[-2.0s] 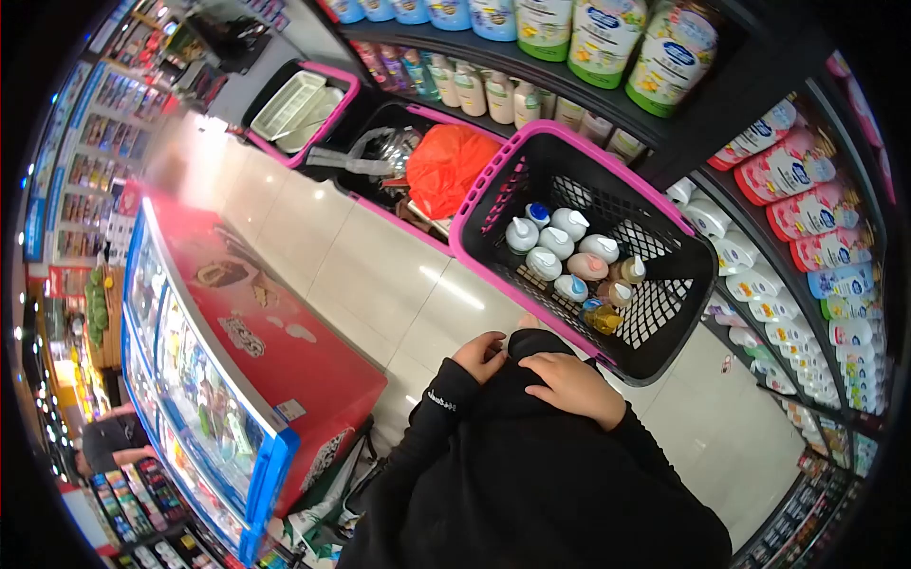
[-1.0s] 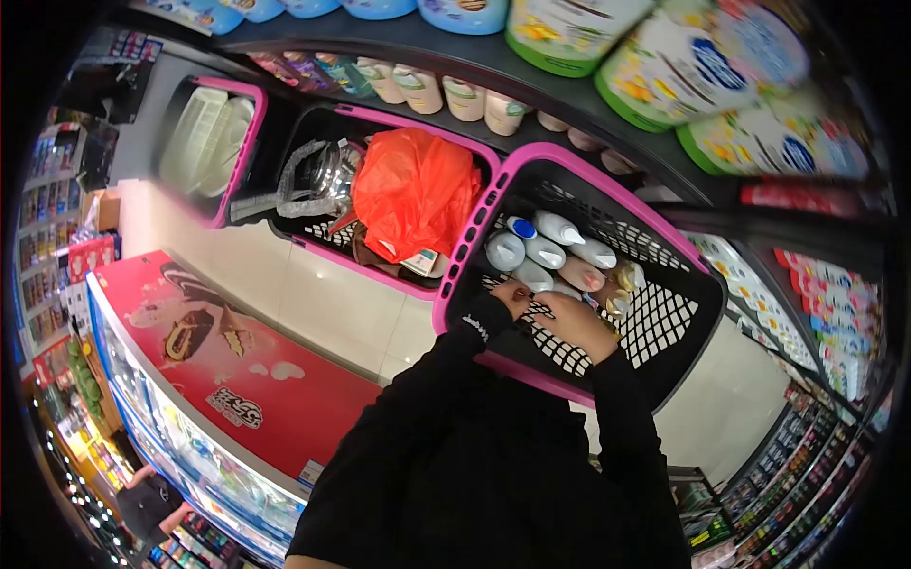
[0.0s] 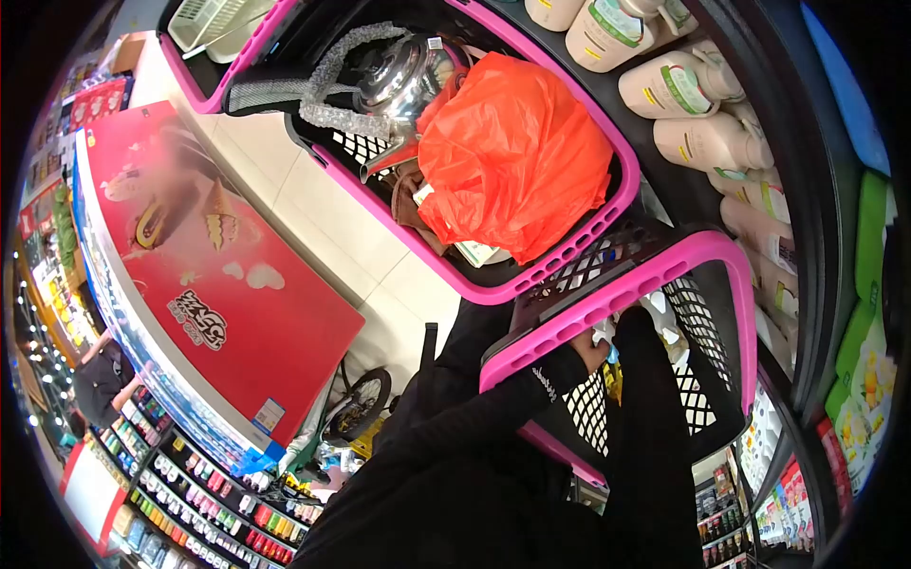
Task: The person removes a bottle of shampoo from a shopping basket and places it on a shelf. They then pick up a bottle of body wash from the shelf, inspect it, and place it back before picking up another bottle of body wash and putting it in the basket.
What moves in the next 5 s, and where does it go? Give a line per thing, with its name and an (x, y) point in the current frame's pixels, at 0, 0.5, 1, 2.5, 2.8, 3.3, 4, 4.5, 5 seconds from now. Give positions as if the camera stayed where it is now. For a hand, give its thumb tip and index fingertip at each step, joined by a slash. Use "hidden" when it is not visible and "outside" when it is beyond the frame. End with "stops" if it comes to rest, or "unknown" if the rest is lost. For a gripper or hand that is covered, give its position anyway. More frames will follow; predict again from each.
white Safeguard bottle with blue cap and green herbal label: (626, 287) (637, 297) (606, 425) outside outside outside outside outside outside
left hand: (598, 340)/(598, 311) (593, 347)/(591, 320) (576, 394)/(614, 357) outside outside outside outside outside/(607, 566) (637, 563)/(642, 560)
right hand: (597, 266)/(600, 255) (640, 307)/(656, 279) (608, 471)/(628, 455) outside outside outside outside outside outside

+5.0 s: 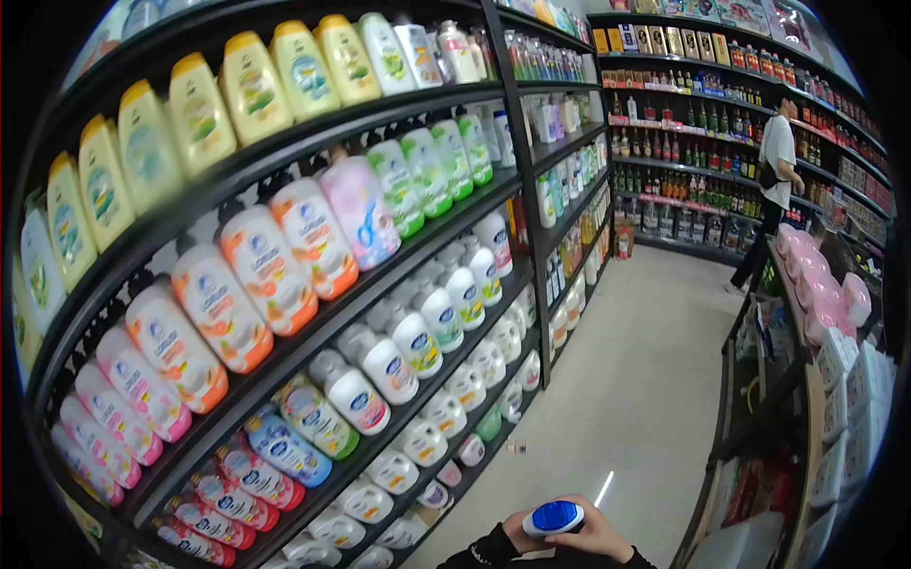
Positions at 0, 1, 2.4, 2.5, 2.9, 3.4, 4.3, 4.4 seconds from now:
white Safeguard bottle with blue cap and green herbal label: (551, 523) (610, 278) (591, 164) (584, 153) (559, 120) (537, 120) (509, 132) (506, 132)
left hand: (559, 545)/(566, 526) (614, 320)/(616, 310) (598, 204)/(590, 198) (591, 192)/(581, 188) (566, 160)/(545, 149) (551, 162)/(535, 145) stops
right hand: (545, 549)/(553, 506) (611, 315)/(614, 300) (597, 190)/(589, 183) (590, 181)/(582, 173) (567, 148)/(557, 140) (536, 135)/(526, 131) (509, 145)/(502, 141) (507, 144)/(500, 141)

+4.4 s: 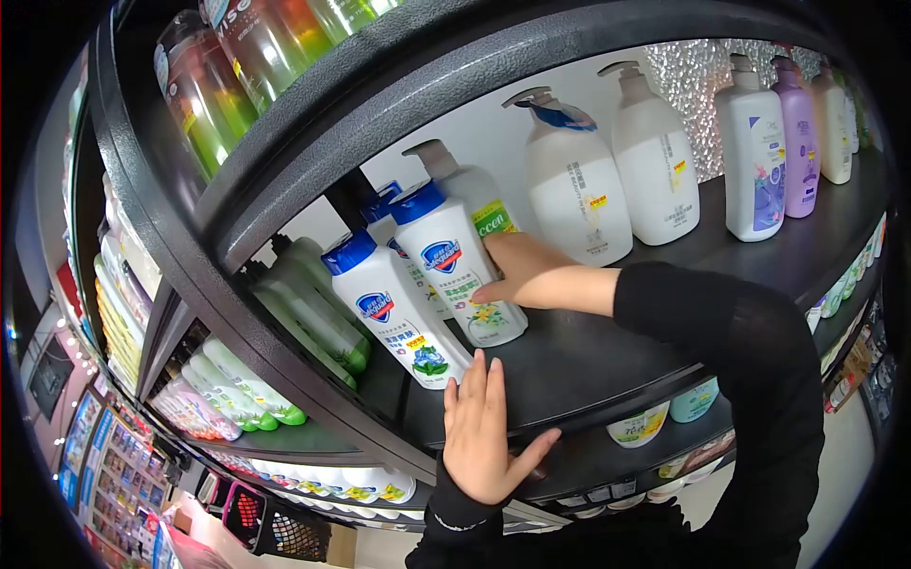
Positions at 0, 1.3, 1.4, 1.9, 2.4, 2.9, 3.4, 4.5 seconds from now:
white Safeguard bottle with blue cap and green herbal label: (454, 267) (412, 255) (358, 219) (358, 219) (358, 219) (358, 219) hidden hidden
left hand: (550, 432)/(496, 364) (531, 452)/(495, 385) (525, 454)/(486, 389) (510, 469)/(478, 409) (504, 480)/(480, 418) (491, 514)/(483, 464) (481, 560)/(478, 522) outside
right hand: (478, 297)/(492, 263) (434, 296)/(453, 280) (432, 276)/(453, 271) (381, 305)/(394, 258) (397, 296)/(399, 238) (404, 294)/(399, 225) (403, 306)/(407, 224) outside

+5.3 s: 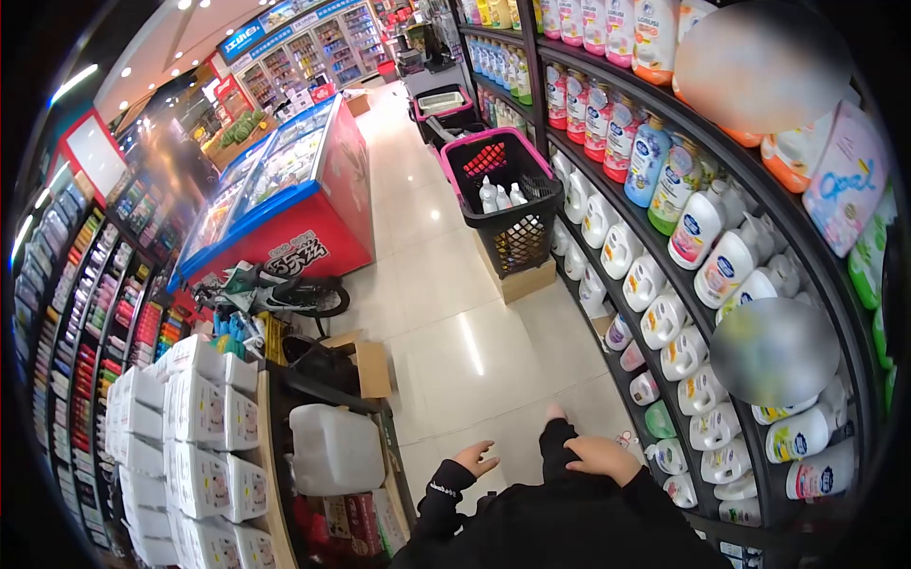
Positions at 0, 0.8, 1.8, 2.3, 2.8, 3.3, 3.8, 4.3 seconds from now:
left hand: (500, 459)/(492, 443) (466, 305)/(462, 302) (376, 244)/(376, 246) (390, 195)/(393, 198) (401, 167)/(408, 168) (400, 162)/(407, 164) (431, 154)/(439, 156) (467, 168)/(471, 170)
right hand: (567, 469)/(569, 449) (505, 308)/(506, 300) (394, 223)/(395, 219) (405, 185)/(408, 182) (408, 168)/(415, 166) (401, 159)/(408, 158) (419, 156)/(426, 156) (449, 165)/(457, 165)

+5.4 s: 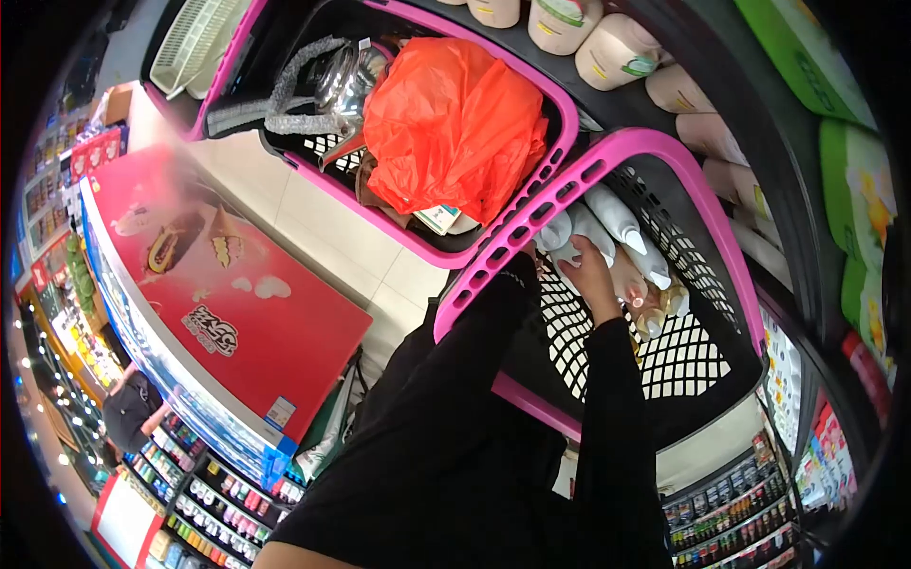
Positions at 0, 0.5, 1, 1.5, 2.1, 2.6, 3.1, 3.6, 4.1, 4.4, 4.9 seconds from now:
round pale blue-white pump bottle: (552, 230) (551, 234) (550, 237) (548, 241) (548, 226) (551, 253) (592, 343) (623, 488) outside outside outside
left hand: (527, 242)/(529, 248) (517, 226)/(524, 235) (520, 226)/(525, 232) (523, 223)/(525, 227) (530, 218)/(528, 215) (537, 240)/(543, 236) (583, 350)/(588, 319) (623, 510)/(645, 485) outside outside outside
right hand: (559, 263)/(573, 239) (560, 238)/(565, 215) (569, 228)/(569, 221) (560, 232)/(568, 222) (561, 243)/(572, 230) (570, 275)/(577, 256) (598, 389)/(613, 344) (579, 505)/(650, 478) outside outside outside

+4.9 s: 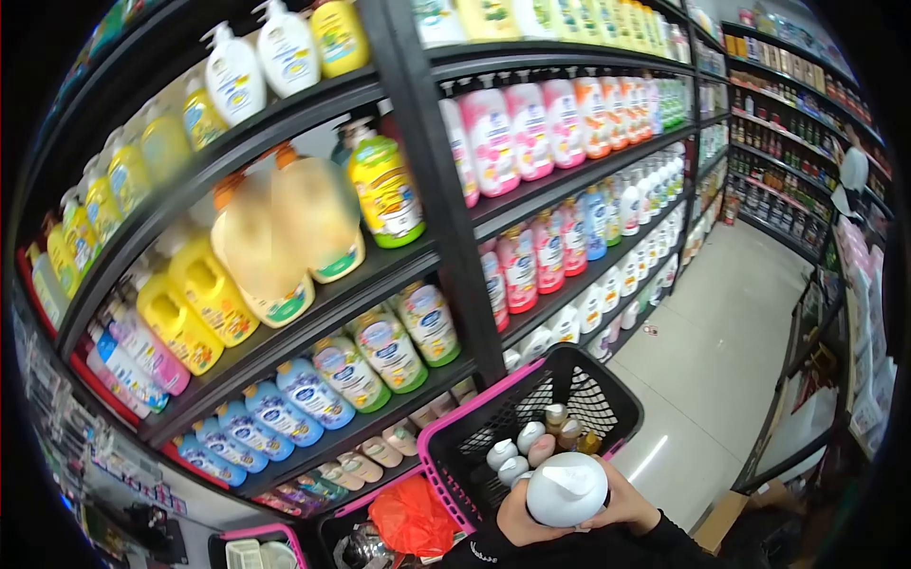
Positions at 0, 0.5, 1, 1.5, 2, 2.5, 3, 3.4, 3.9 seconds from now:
round pale blue-white pump bottle: (567, 491) (737, 452) (792, 426) (772, 337) (750, 278) (765, 232) (756, 214) (743, 190) (738, 178)
left hand: (575, 527)/(551, 477) (732, 489)/(728, 445) (780, 458)/(783, 418) (770, 360)/(764, 331) (754, 292)/(744, 274) (771, 240)/(760, 223) (757, 221)/(751, 210) (743, 195)/(738, 190) (740, 184)/(733, 179)
right hand: (582, 527)/(574, 461) (750, 484)/(746, 427) (797, 453)/(801, 408) (780, 357)/(777, 331) (759, 292)/(752, 272) (770, 243)/(765, 233) unknown

